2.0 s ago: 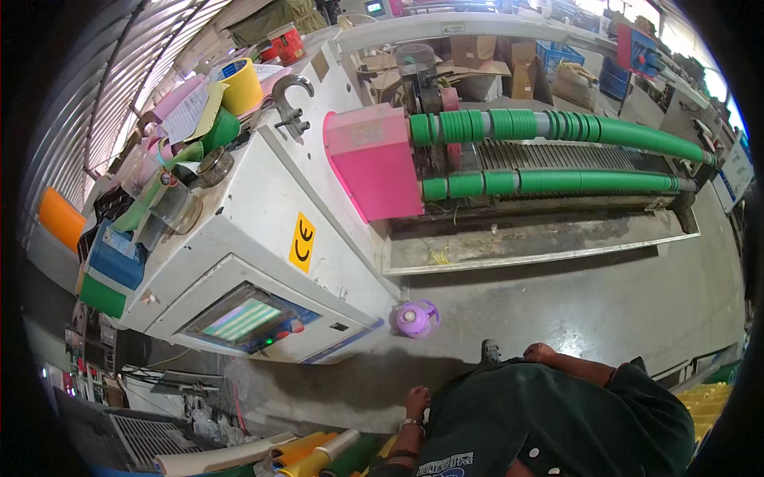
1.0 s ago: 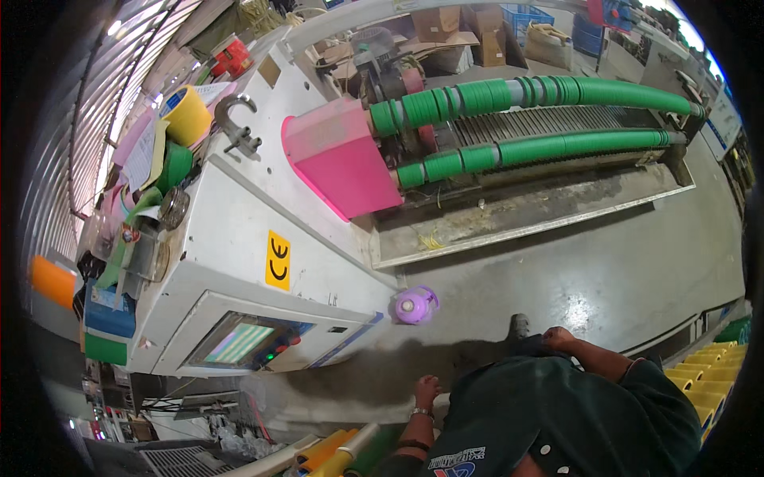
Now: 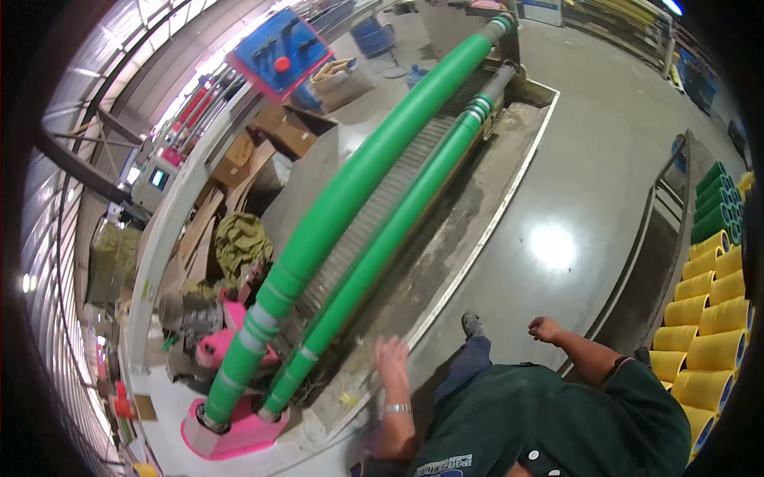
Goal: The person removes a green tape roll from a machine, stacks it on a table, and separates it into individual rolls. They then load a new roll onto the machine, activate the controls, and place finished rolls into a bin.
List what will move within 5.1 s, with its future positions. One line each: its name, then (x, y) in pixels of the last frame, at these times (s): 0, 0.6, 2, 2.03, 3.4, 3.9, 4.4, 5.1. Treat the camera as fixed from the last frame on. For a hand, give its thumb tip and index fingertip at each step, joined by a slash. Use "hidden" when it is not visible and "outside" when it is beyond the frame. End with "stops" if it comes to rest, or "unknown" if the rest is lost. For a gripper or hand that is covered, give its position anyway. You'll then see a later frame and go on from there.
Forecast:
long stack of green tape rolls: (394, 131) (421, 107) (483, 43) (485, 42) (521, 31) (549, 16) (613, 65) hidden
left hand: (383, 346)/(381, 338) (339, 220)/(347, 200) (397, 202)/(372, 210) (401, 201)/(376, 207) (510, 40)/(504, 43) (552, 60)/(540, 55) (677, 128)/(667, 126) (713, 170)/(716, 176)
right hand: (529, 333)/(530, 331) (567, 274)/(567, 275) (511, 29)/(500, 38) (512, 26)/(500, 35) (545, 9)/(538, 14) unknown

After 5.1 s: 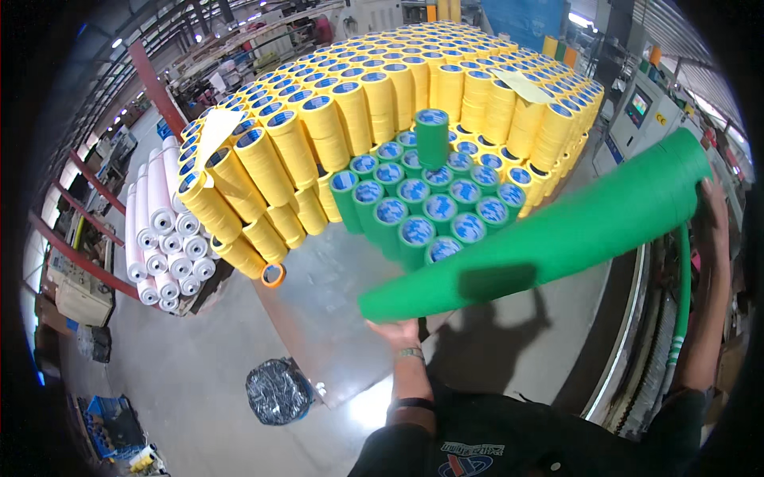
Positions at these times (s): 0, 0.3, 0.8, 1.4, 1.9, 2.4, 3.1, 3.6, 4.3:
long stack of green tape rolls: (543, 244) (439, 184) (368, 175) (337, 187) hidden hidden hidden hidden hidden
long stack of green tape rolls: (684, 298) (684, 298) (684, 298) (684, 298) (684, 298) (684, 298) (684, 298) (685, 282) (682, 295)
narrow green tape end ring: hidden hidden (326, 50) (467, 22) (532, 422) hidden hidden hidden hidden
left hand: (366, 307)/(380, 290) (373, 300)/(395, 284) (292, 202)/(291, 193) (289, 84)/(282, 50) (523, 322)/(522, 319) (542, 323)/(539, 317) (622, 236)/(616, 241) (667, 242)/(663, 247) (674, 264)/(668, 267)
right hand: (705, 175)/(692, 151) (396, 49)/(403, 13) (330, 75)/(342, 61) (483, 39)/(478, 56) (533, 419)/(525, 424) outside (652, 395)/(663, 398) (657, 364)/(664, 372) (623, 452)/(615, 457)

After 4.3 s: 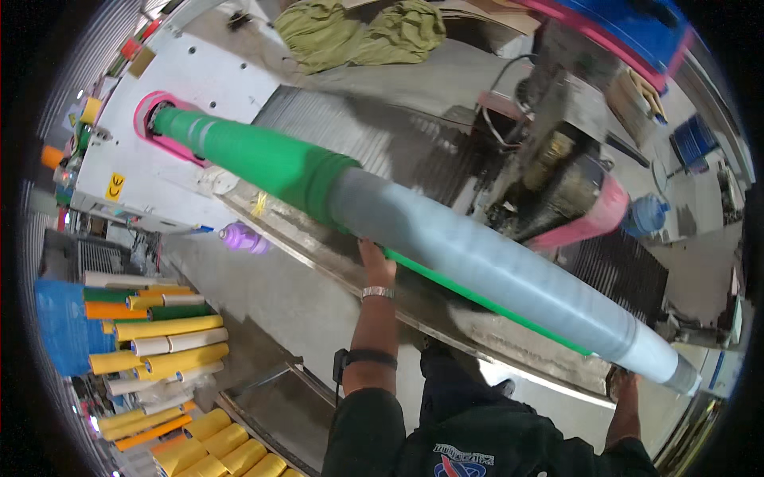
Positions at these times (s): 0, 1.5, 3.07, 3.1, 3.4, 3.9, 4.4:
long stack of green tape rolls: (477, 303) (563, 331) (605, 468) (596, 469) outside outside outside
left hand: (369, 229)/(370, 224) (480, 288)/(483, 277) outside outside outside outside outside
right hand: (638, 352)/(637, 350) (634, 365)/(634, 353) (715, 357)/(709, 341) (715, 353)/(705, 340) (662, 444)/(652, 434) unknown

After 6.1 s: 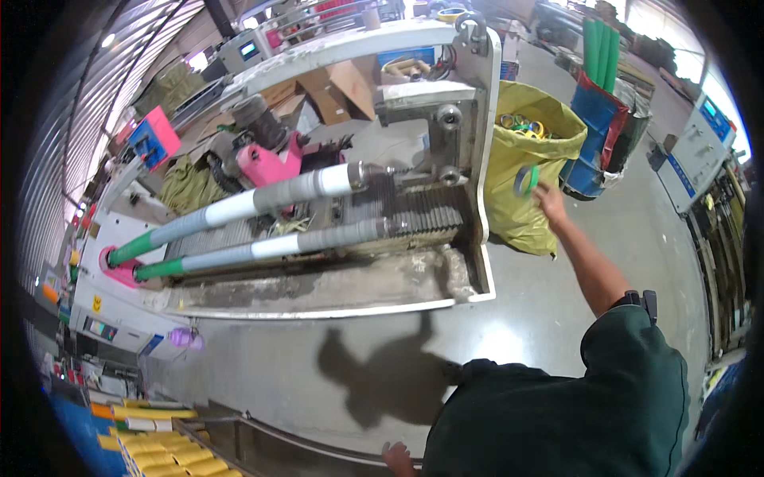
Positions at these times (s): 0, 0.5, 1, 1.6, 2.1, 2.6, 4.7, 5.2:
long stack of green tape rolls: (131, 249) (131, 249) (131, 249) (131, 249) (132, 237) (129, 231) (368, 124) (537, 172)
left hand: (399, 438)/(399, 432) (355, 433)/(356, 434) (252, 386)/(256, 388) (150, 290)/(160, 287) (133, 256)/(137, 248) (135, 252)/(139, 246) (252, 206)/(246, 199) (406, 162)/(421, 156)
right hand: (544, 198)/(544, 191) (327, 270)/(314, 256) (250, 215)/(238, 189) (230, 229)/(224, 203) (221, 232)/(214, 210) (222, 236)/(215, 209) (406, 187)/(418, 161) (622, 191)/(618, 196)

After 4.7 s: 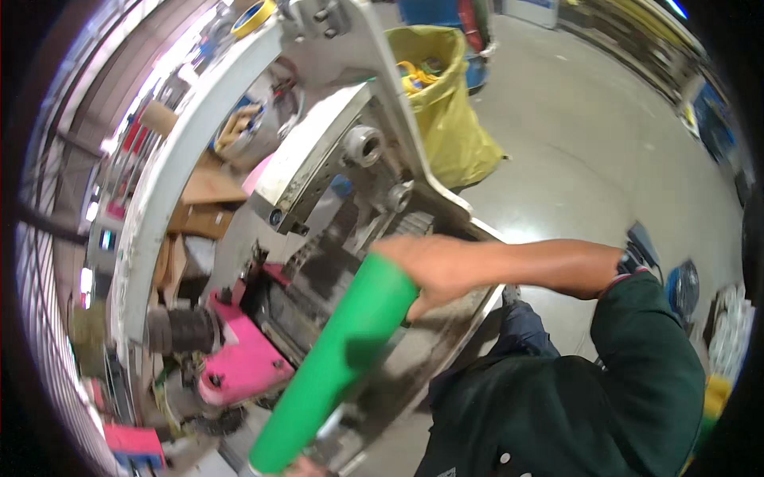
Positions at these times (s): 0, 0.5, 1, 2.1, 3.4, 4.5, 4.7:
long stack of green tape rolls: (334, 364) (503, 163) (642, 229) hidden (695, 379) hidden hidden
green tape end ring with exposed cardboard core: hidden (406, 260) (585, 153) hidden hidden hidden hidden
left hand: (279, 457)/(261, 449) (378, 289)/(374, 252) (552, 144)/(551, 140) unknown
right hand: (406, 309)/(381, 266) (570, 80)/(561, 85) (694, 265)/(690, 264) (669, 378)/(664, 378) (657, 356)/(654, 355) (639, 257)/(636, 254) (617, 236)/(612, 233)

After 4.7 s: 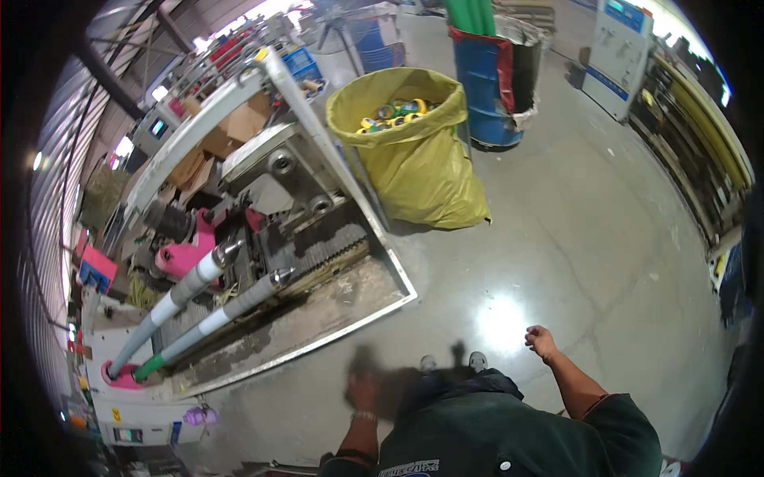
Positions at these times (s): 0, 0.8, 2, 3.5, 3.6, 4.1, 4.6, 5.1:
long stack of green tape rolls: (149, 367) (149, 367) (156, 347) (182, 319) (186, 315) (229, 277) (286, 234) (410, 202)
left hand: (371, 373)/(361, 368) (267, 416)/(270, 415) (159, 361)/(163, 357) (185, 329)/(196, 325) (186, 332)/(195, 329) (195, 326)/(204, 322) (233, 301)/(245, 295) (314, 248)/(331, 244)
right hand: (530, 340)/(530, 335) (221, 284)/(198, 273) (164, 323)/(153, 308) (225, 335)/(220, 314) (246, 326)/(242, 303) (307, 296)/(307, 280) (362, 246)/(379, 235) (514, 194)/(522, 200)

